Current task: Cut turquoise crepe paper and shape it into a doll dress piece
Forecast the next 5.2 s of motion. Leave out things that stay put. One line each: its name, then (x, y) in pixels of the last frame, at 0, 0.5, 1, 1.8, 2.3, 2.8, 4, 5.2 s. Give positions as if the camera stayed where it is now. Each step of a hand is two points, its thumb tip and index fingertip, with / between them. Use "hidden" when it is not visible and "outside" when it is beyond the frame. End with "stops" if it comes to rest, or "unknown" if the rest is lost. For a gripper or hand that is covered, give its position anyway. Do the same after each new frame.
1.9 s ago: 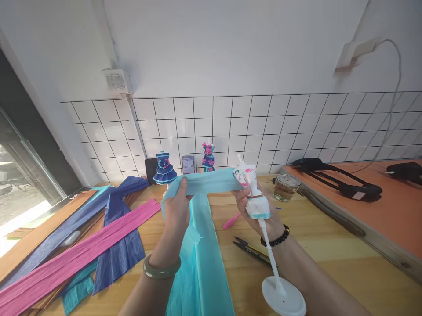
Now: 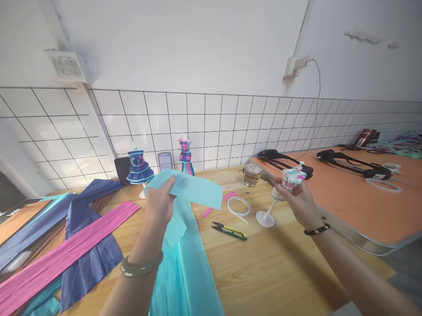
turquoise crepe paper strip: (186, 188) (192, 192) (205, 220) (206, 222) (213, 220) (210, 208) (210, 207) (213, 204)
left hand: (177, 177)/(174, 175) (184, 180)/(184, 179) (204, 198)/(204, 200) (209, 204)/(206, 209) (214, 220)/(214, 212) (219, 232)/(221, 225) (209, 200)/(207, 208) (208, 193)/(211, 203)
right hand: (278, 186)/(282, 177) (266, 209)/(265, 197) (220, 222)/(210, 208) (217, 232)/(207, 231) (222, 226)/(216, 225) (222, 215)/(225, 223) (220, 219)/(228, 222) (219, 216)/(223, 228)

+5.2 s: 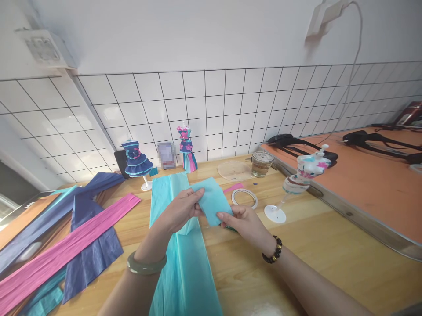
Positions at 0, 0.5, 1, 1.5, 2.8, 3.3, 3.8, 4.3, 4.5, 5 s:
turquoise crepe paper strip: (212, 201) (212, 198) (209, 197) (210, 195) (210, 198) (210, 198) (211, 200) (219, 211) stops
left hand: (205, 188)/(209, 200) (217, 201)/(219, 199) (213, 204)/(215, 201) (214, 198)/(217, 192) (215, 197)/(216, 195) (216, 197)/(216, 194) (216, 198)/(216, 196) (224, 215)/(228, 206) (223, 218)/(224, 210) (225, 213)/(226, 214)
right hand: (218, 214)/(223, 227) (219, 212)/(223, 222) (220, 211)/(223, 219) (219, 213)/(219, 199) (224, 207)/(225, 192) (223, 209)/(224, 192) (223, 208)/(224, 192) (227, 204)/(229, 191) stops

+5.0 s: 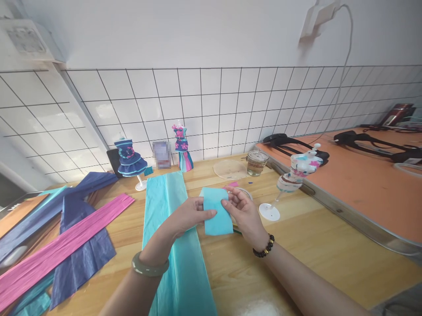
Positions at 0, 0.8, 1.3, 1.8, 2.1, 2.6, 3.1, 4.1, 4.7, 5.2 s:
turquoise crepe paper strip: (217, 210) (193, 204) (177, 228) (180, 234) (182, 236) (183, 237) (183, 237) (187, 241) (188, 247) (188, 248)
black and yellow thread snips: (237, 230) (223, 218) (208, 235) (205, 247) (202, 247) (201, 247) (197, 244) (193, 245) (190, 244) (190, 244)
left hand: (219, 212)/(221, 213) (197, 199)/(196, 204) (177, 235)/(182, 236) (177, 246)/(181, 253) (181, 248)/(183, 256) (182, 249)/(184, 257) (182, 249)/(186, 255) (186, 253)/(192, 256) (188, 255)/(193, 260) (187, 256)/(191, 261)
right hand: (223, 201)/(226, 190) (229, 220)/(225, 225) (205, 228)/(210, 244) (198, 237)/(205, 252) (196, 237)/(207, 251) (196, 236)/(210, 251) (196, 237)/(211, 250) (193, 240)/(207, 253) stops

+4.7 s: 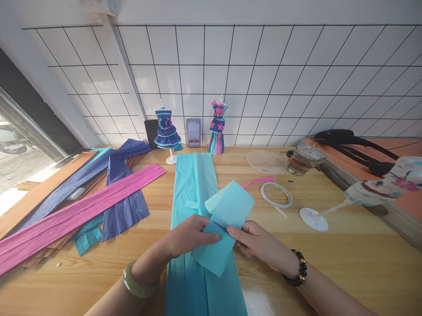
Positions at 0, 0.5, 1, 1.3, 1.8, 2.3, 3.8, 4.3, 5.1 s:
turquoise crepe paper strip: (222, 229) (222, 230) (222, 233) (221, 235) (216, 251) (214, 234) (217, 216) (216, 211) (213, 219)
black and yellow thread snips: (224, 227) (224, 227) (223, 228) (223, 229) (224, 226) (247, 206) (243, 202) (256, 209) (256, 209)
turquoise crepe paper offcut: hidden hidden hidden hidden (234, 209) (261, 199) stops
left hand: (223, 237)/(225, 243) (222, 238)/(224, 244) (224, 239)/(223, 246) (224, 239)/(222, 248) (225, 240)/(226, 244) (220, 222)/(222, 224) (194, 193)/(192, 193) (198, 196)/(194, 193) (208, 206)/(212, 205)
right hand: (227, 225)/(241, 241) (227, 225)/(243, 242) (226, 226)/(241, 239) (226, 226)/(241, 240) (227, 222)/(234, 240) (245, 207)/(242, 201) (242, 212)/(236, 217) (232, 218)/(230, 207) (232, 250)/(220, 215)

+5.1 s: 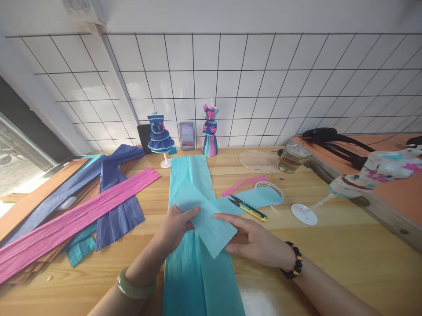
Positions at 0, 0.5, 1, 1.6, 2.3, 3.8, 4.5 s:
turquoise crepe paper strip: (207, 220) (208, 224) (212, 221) (214, 227) (217, 227) (219, 225) (221, 237)
left hand: (202, 207)/(206, 206) (209, 219)/(209, 224) (214, 226)/(216, 227) (205, 219)/(214, 205) (215, 239)/(218, 207) (220, 227)/(217, 202) (223, 226)/(227, 229)
right hand: (226, 250)/(214, 216) (222, 247)/(217, 254) (220, 233)/(224, 242) (220, 232)/(227, 241) (220, 231)/(228, 239) (227, 216)/(232, 227) (223, 226)/(223, 224)

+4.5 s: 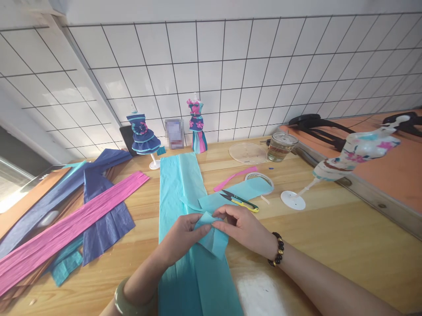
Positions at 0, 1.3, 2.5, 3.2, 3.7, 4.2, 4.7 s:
turquoise crepe paper strip: (212, 234) (214, 235) (216, 234) (219, 249) (217, 254) (216, 254) (219, 255)
left hand: (212, 224)/(218, 226) (219, 244)/(219, 218) (212, 239)/(212, 211) (207, 220)/(213, 216) (206, 219)/(210, 213) (201, 220)/(207, 218) (200, 222)/(207, 221)
right hand: (214, 224)/(214, 221) (214, 219)/(220, 228) (223, 226)/(212, 204) (217, 217)/(213, 219) (219, 214)/(214, 214) (220, 216)/(219, 217) (222, 216)/(218, 218)

